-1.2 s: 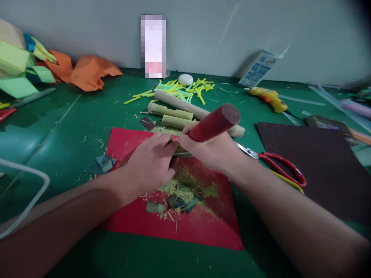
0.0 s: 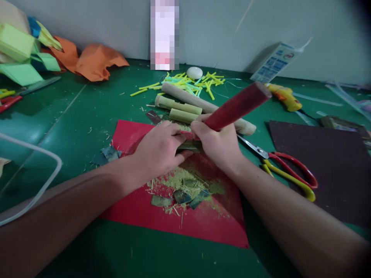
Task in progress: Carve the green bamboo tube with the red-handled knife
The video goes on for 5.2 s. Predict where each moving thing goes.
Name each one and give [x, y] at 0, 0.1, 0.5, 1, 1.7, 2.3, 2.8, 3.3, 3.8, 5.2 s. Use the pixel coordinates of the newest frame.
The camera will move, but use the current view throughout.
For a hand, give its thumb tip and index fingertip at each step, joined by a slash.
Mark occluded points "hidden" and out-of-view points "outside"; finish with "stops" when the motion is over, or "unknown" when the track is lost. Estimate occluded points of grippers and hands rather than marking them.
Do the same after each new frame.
red-handled knife: [227, 114] [227, 113] [231, 113] [222, 113] [223, 113] [227, 114] [221, 114] [232, 114] [238, 124] [221, 130]
right hand: [196, 128]/[205, 135] [195, 128]/[204, 136] [197, 125]/[207, 135] [192, 126]/[202, 135] [194, 127]/[202, 135] [197, 127]/[207, 135] [193, 128]/[204, 134] [198, 125]/[207, 135] [192, 119]/[201, 136] [190, 129]/[199, 140]

